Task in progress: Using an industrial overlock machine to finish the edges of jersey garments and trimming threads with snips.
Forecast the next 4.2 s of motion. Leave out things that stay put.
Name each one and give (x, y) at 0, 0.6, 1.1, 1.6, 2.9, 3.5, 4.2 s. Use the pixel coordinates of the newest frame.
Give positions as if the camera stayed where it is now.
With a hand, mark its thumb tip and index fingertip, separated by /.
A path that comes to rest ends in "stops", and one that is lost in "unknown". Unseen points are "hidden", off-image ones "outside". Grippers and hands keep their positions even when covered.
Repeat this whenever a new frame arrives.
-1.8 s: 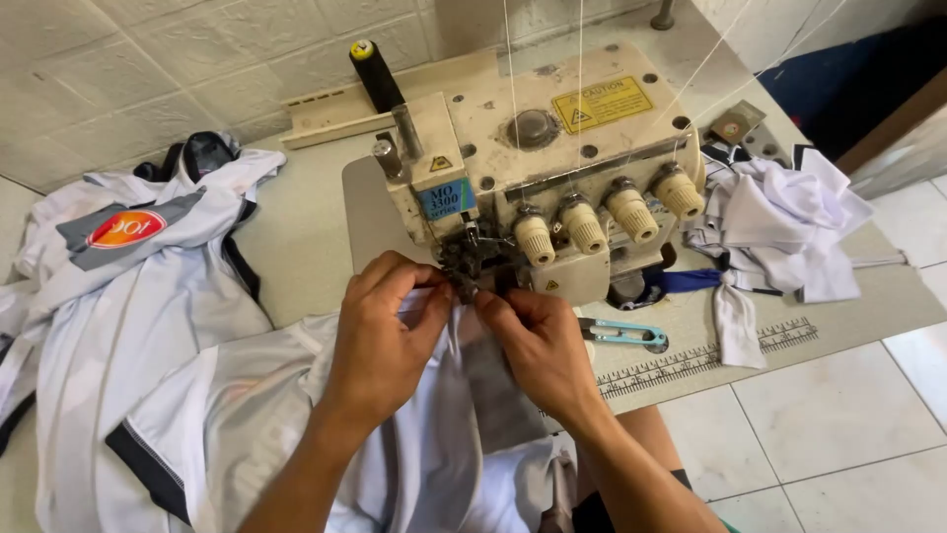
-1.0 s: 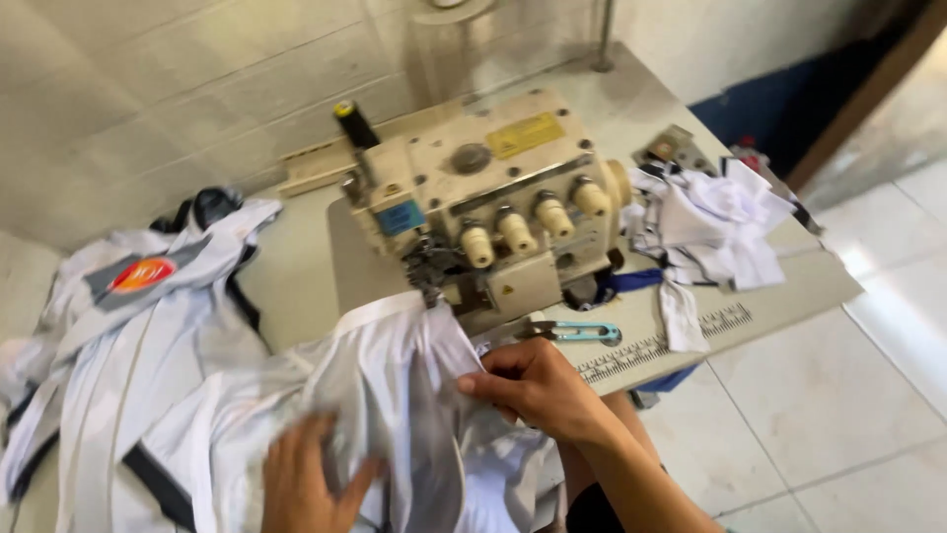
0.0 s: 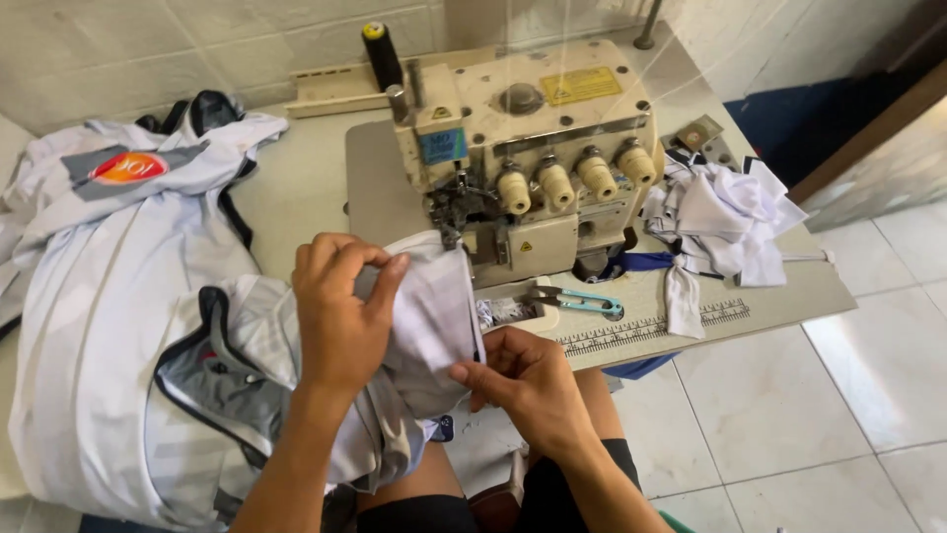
white jersey with dark collar and grey patterned panels: (303, 378) (322, 362) (322, 352) (309, 345) (305, 355) (301, 348) (297, 341)
left hand: (403, 258)/(390, 264) (397, 257)/(386, 260) (393, 264)/(386, 259) (419, 280)/(410, 272) (425, 283)/(435, 255) (427, 282)/(411, 241) (442, 270)/(382, 187)
right hand: (451, 371)/(473, 369) (454, 372)/(465, 379) (449, 365)/(463, 378) (456, 367)/(460, 378) (459, 373)/(460, 374) (453, 363)/(454, 364) (447, 318)/(447, 314)

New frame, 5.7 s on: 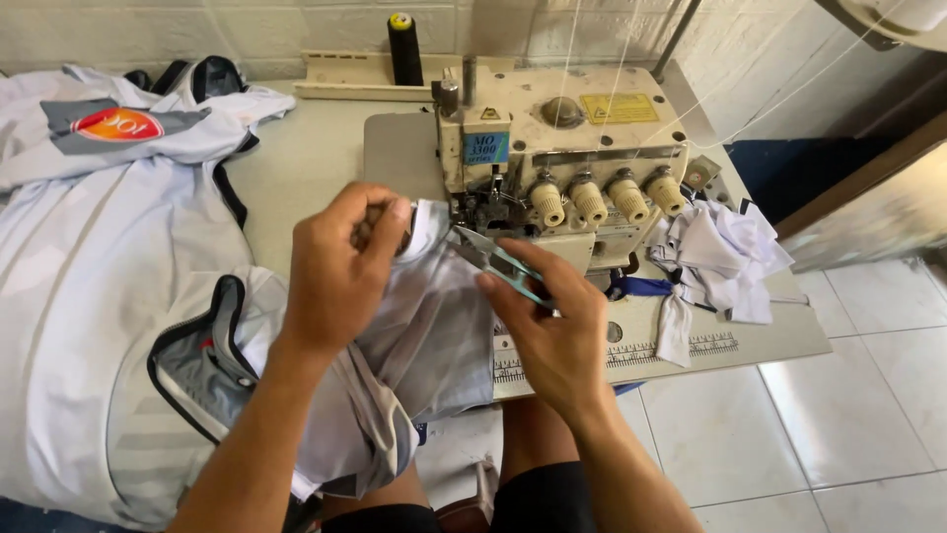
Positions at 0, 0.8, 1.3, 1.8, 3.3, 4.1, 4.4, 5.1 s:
white jersey with dark collar and grey patterned panels: (348, 370) (331, 330) (379, 323) (341, 322) (319, 333) (315, 329) (314, 327) (340, 333)
turquoise thread snips: (506, 268) (573, 314) (569, 332) stops
left hand: (403, 205)/(409, 217) (501, 309)/(488, 292) (373, 405)/(348, 342) (203, 317)/(152, 277) (438, 339)/(442, 321) (437, 278)/(420, 233) (428, 275)/(411, 238) (392, 271)/(383, 294)
right hand: (479, 279)/(499, 240) (559, 316)/(575, 291) (487, 349)/(486, 344) (432, 406)/(448, 419) (469, 444)/(469, 458) (463, 436)/(469, 449) (463, 436)/(468, 446) (465, 445)/(469, 453)

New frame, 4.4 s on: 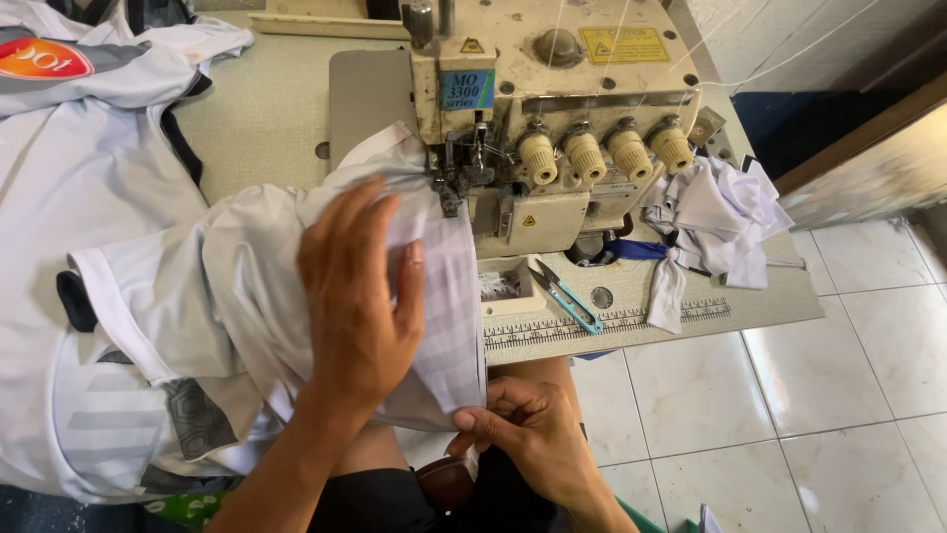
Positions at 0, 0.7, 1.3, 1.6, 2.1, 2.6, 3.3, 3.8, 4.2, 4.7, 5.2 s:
white jersey with dark collar and grey patterned panels: (281, 303) (312, 310) (307, 311) (298, 315) (315, 309) (307, 310) (285, 311) (287, 304) (285, 292) (317, 285) (303, 302)
left hand: (416, 240)/(395, 196) (374, 236)/(363, 262) (402, 257)/(356, 252) (375, 242)/(360, 259) (380, 242)/(342, 266) (366, 233)/(342, 255) (436, 259)/(418, 209) (420, 232)/(405, 176) (417, 187)/(406, 131) (405, 146)/(407, 86) (365, 432)/(363, 397)
right hand: (456, 414)/(461, 424) (459, 425)/(463, 432) (457, 425)/(466, 436) (456, 427)/(464, 435) (459, 425)/(461, 430) (455, 424)/(458, 431) (462, 431)/(469, 443) (452, 400)/(465, 419) (448, 352)/(473, 374) (446, 312)/(446, 307) (437, 434)/(435, 434)

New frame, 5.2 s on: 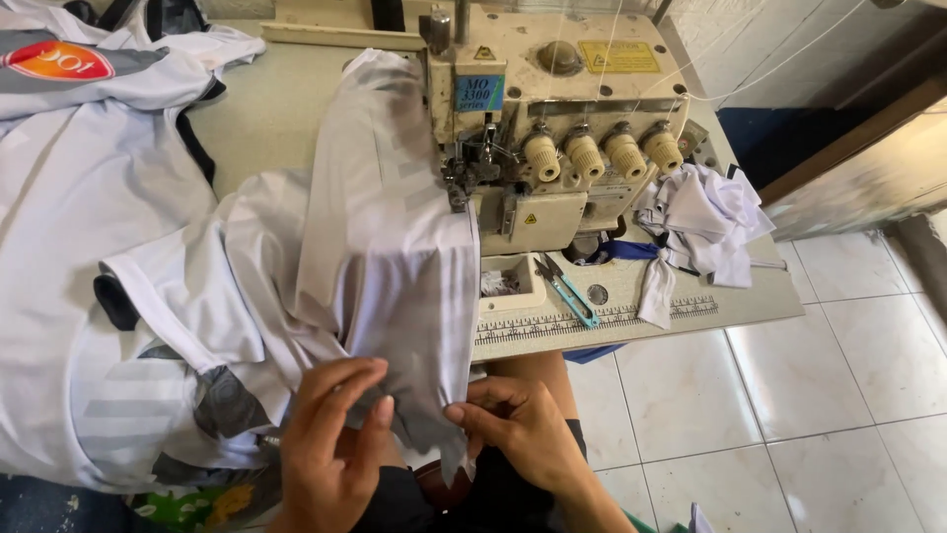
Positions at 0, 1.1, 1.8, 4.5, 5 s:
white jersey with dark collar and grey patterned panels: (326, 281) (304, 293) (186, 369) (336, 336) (340, 342)
left hand: (384, 401)/(381, 370) (202, 503)/(196, 463) outside/(205, 485) (161, 474)/(182, 428) (163, 495)/(187, 434)
right hand: (446, 412)/(444, 413) (393, 428)/(394, 424) (274, 493)/(283, 476) unknown

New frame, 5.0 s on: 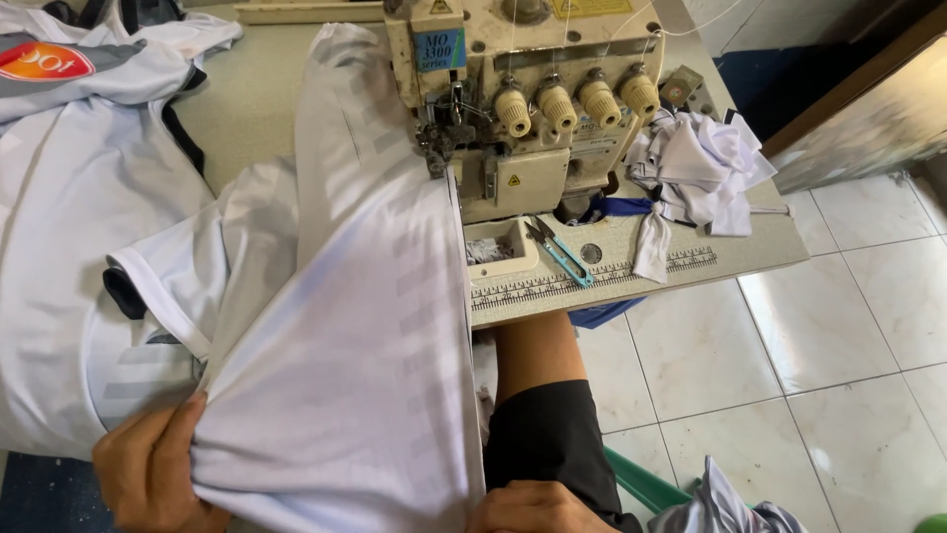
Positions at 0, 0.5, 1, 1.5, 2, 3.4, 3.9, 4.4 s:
white jersey with dark collar and grey patterned panels: (333, 303) (343, 297) (343, 272) (328, 258) (320, 263) (287, 253) (256, 251) (272, 226)
left hand: (182, 449)/(200, 397) (198, 449)/(217, 390) (228, 373)/(210, 338) (219, 301)/(195, 270) (185, 241)/(196, 273) (169, 246)/(177, 189) (433, 196)/(433, 158) (404, 245)/(426, 233)
right hand: outside (493, 525)/(487, 527) (474, 480)/(479, 471) (465, 387)/(460, 400) (482, 332)/(471, 348) (463, 303)/(454, 307) (477, 149)/(479, 153) (484, 292)/(474, 297)

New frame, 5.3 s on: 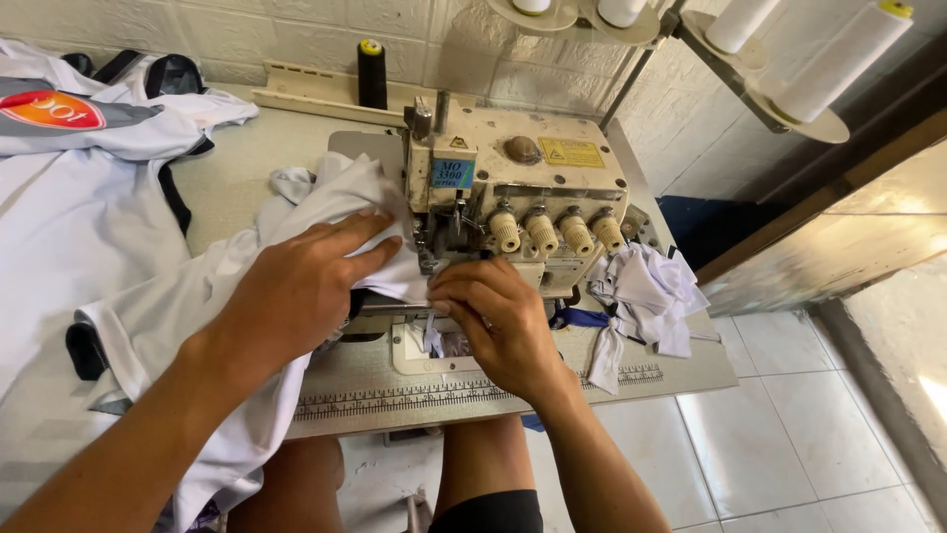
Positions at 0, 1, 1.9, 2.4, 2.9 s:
white jersey with dark collar and grey patterned panels: (244, 296) (210, 374) (225, 375) (251, 409) (280, 448)
turquoise thread snips: hidden (521, 348) (519, 351) (546, 392) (546, 392)
left hand: (331, 268)/(398, 240) (236, 268)/(279, 263) (222, 305)/(243, 315) (436, 469)/(438, 438) (297, 389)/(316, 426)
right hand: (438, 300)/(432, 296) (544, 356)/(541, 352) (504, 357)/(517, 330) (429, 461)/(432, 439) (519, 393)/(496, 422)

